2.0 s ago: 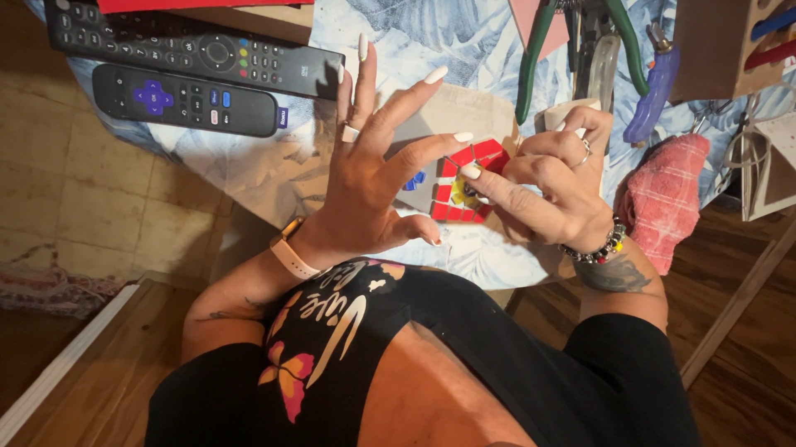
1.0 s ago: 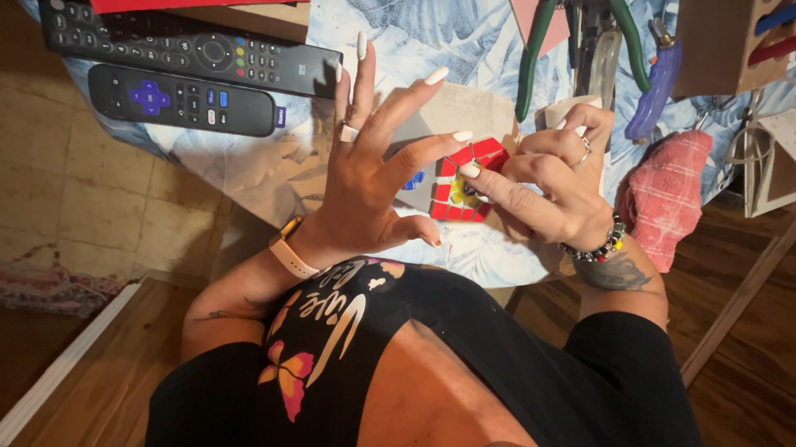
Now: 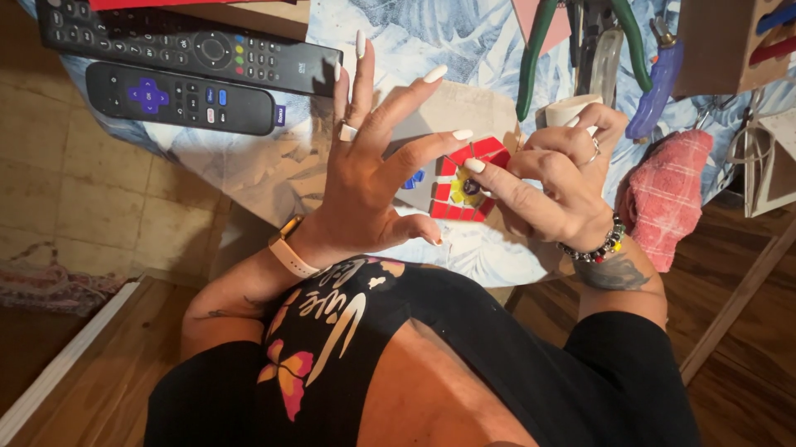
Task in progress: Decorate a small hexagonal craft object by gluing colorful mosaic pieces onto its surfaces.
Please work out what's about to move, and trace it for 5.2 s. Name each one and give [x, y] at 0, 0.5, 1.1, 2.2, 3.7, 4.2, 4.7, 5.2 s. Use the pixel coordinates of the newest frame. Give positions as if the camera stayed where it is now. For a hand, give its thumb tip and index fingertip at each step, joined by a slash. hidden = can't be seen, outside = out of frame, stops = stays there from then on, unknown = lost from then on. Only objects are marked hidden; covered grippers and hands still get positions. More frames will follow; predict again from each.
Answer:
left hand: [442, 241]/[467, 139] [442, 239]/[467, 138] [442, 237]/[469, 140] [442, 240]/[470, 143] [441, 240]/[469, 143] [419, 232]/[431, 131] [412, 196]/[423, 158] [397, 205]/[419, 158]
right hand: [501, 141]/[464, 158] [495, 149]/[463, 157] [487, 158]/[463, 158] [468, 180]/[459, 170] [490, 157]/[461, 159] [554, 117]/[556, 96] [510, 146]/[501, 123] [500, 141]/[502, 133]

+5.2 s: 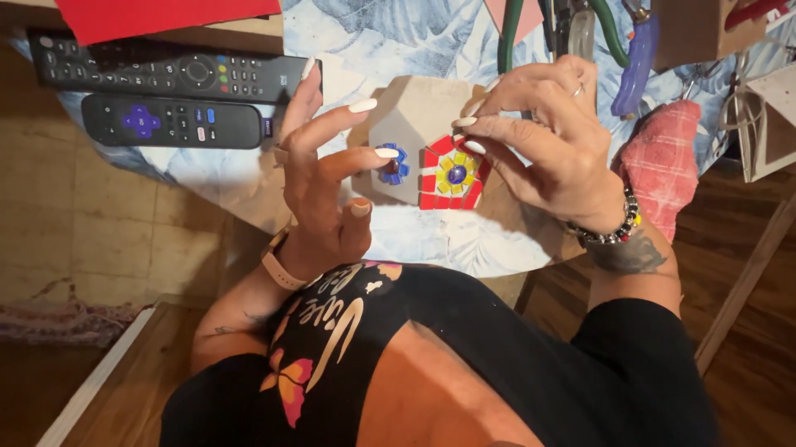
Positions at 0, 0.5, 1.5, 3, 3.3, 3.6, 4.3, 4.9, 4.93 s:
faceted ceramic pot with mosaic flowers: [430, 144] [435, 119] stops
white silicone glue bottle: [524, 102] [524, 102] [595, 116] [763, 175] [759, 186] [749, 173] [753, 189] [561, 102] [561, 102]
small red mosaic tile: [463, 138] [458, 260] [478, 327] [467, 295] [462, 304] [457, 304] [483, 312] [490, 254] [495, 252]
left hand: [364, 198]/[387, 156] [478, 303]/[469, 255] [472, 363]/[481, 359] [452, 330]/[452, 345] [462, 347]/[452, 349] [444, 341]/[444, 353] [467, 355]/[469, 352] [465, 287]/[482, 281] [470, 283]/[484, 280]
right hand: [467, 134]/[466, 125] [495, 293]/[489, 270] [585, 167]/[628, 158] [756, 223]/outside [757, 232]/outside [735, 224]/outside [671, 280]/[757, 210] [570, 248]/[580, 246] [559, 276]/[568, 275]

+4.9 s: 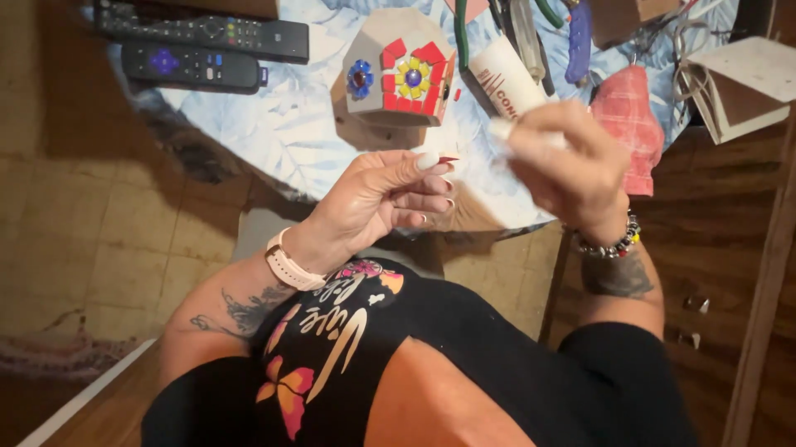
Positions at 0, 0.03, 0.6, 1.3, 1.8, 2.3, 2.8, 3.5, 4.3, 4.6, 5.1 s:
faceted ceramic pot with mosaic flowers: [399, 67] [399, 67] [399, 67] [399, 67] [405, 82] [404, 82] [404, 82] [406, 85] [419, 76] stops
small red mosaic tile: [446, 160] [451, 156] [461, 107] [429, 40] [418, 40] [418, 42] [418, 47] [438, 53] [446, 40] [441, 40] [437, 43]
left hand: [421, 159]/[438, 170] [424, 157]/[439, 169] [442, 133]/[456, 156] [384, 60]/[393, 22] [388, 80]/[412, 39] [381, 72]/[411, 41] [381, 69]/[410, 41] [381, 67]/[411, 45] [403, 50]/[426, 34] [403, 54]/[426, 37] [401, 59]/[424, 41]
right hand: [500, 139]/[504, 132] [491, 154]/[495, 146] [485, 122]/[476, 125] [456, 66]/[449, 56] [442, 69]/[439, 56] [446, 71]/[439, 58] [446, 76]/[441, 63] [466, 82]/[465, 71] [459, 78]/[457, 66] [453, 77]/[454, 66] [451, 81]/[452, 67]

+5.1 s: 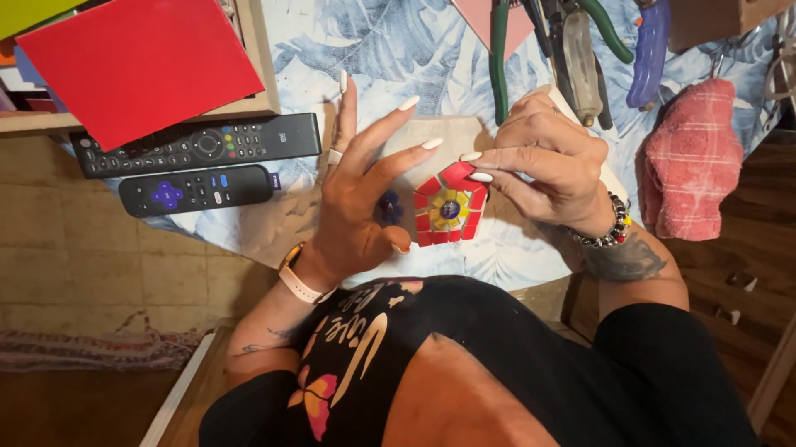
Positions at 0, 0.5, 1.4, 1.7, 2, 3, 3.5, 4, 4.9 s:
right hand: [476, 172]/[476, 163] [475, 173]/[475, 164] [475, 173]/[474, 164] [474, 173]/[474, 165] [475, 172]/[474, 164] [491, 165]/[485, 155] [488, 251]/[449, 190] [518, 227]/[471, 164] [490, 261]/[456, 194]

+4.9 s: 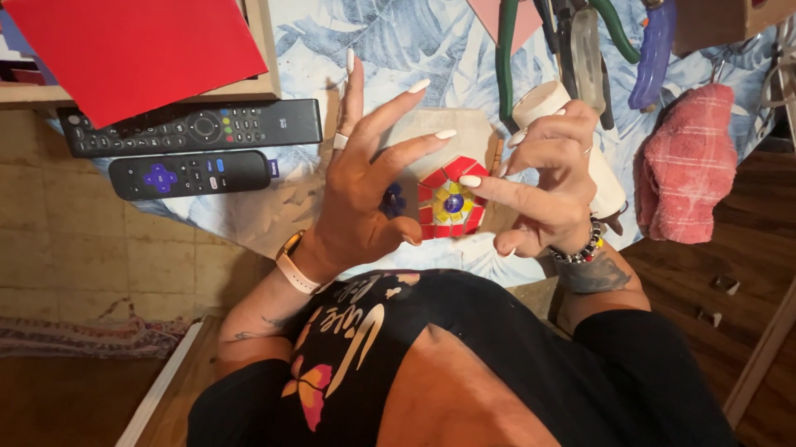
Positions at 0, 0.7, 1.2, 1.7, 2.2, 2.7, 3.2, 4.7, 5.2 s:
left hand: [424, 246]/[450, 143] [419, 247]/[449, 148] [413, 254]/[449, 156] [413, 256]/[448, 158] [407, 255]/[447, 162] [407, 257]/[445, 160] [413, 262]/[441, 142] [339, 313]/[367, 204] [416, 349]/[424, 320]
right hand: [500, 253]/[465, 182] [493, 258]/[464, 181] [489, 254]/[462, 180] [487, 255]/[460, 177] [486, 254]/[461, 180] [497, 259]/[465, 183] [532, 217]/[498, 148] [608, 198]/[565, 112] [578, 170]/[537, 95]

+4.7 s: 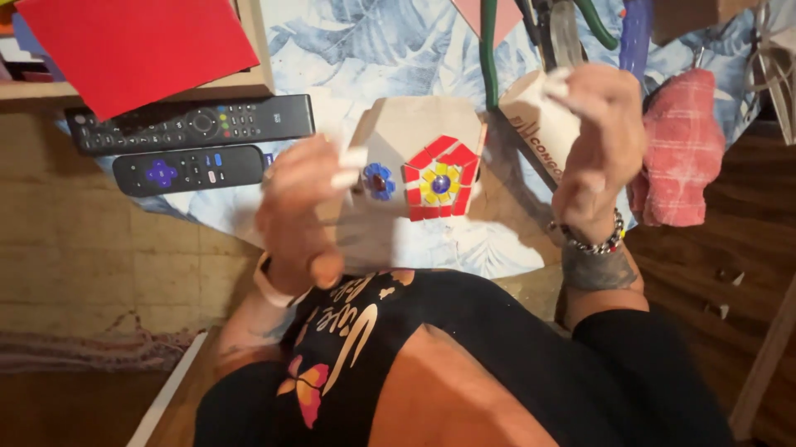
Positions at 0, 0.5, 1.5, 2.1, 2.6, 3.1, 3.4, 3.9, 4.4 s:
faceted ceramic pot with mosaic flowers: [419, 158] [419, 158] [419, 158] [419, 158] [431, 181] [429, 175] [430, 182] [432, 192] [431, 194]
left hand: [333, 281]/[360, 181] [410, 325]/[418, 298] outside/[499, 393] [394, 314]/[434, 179] [370, 286]/[427, 160] [367, 276]/[424, 163] [388, 283]/[445, 166] [414, 283]/[464, 171] [405, 286]/[460, 167]
right hand: [589, 168]/[547, 91] [558, 141]/[519, 74] [562, 391]/[544, 301] [507, 219]/[486, 182] [497, 223]/[476, 154] [495, 257]/[467, 179] [516, 290]/[468, 186] [534, 259]/[493, 186] [501, 314]/[460, 204]

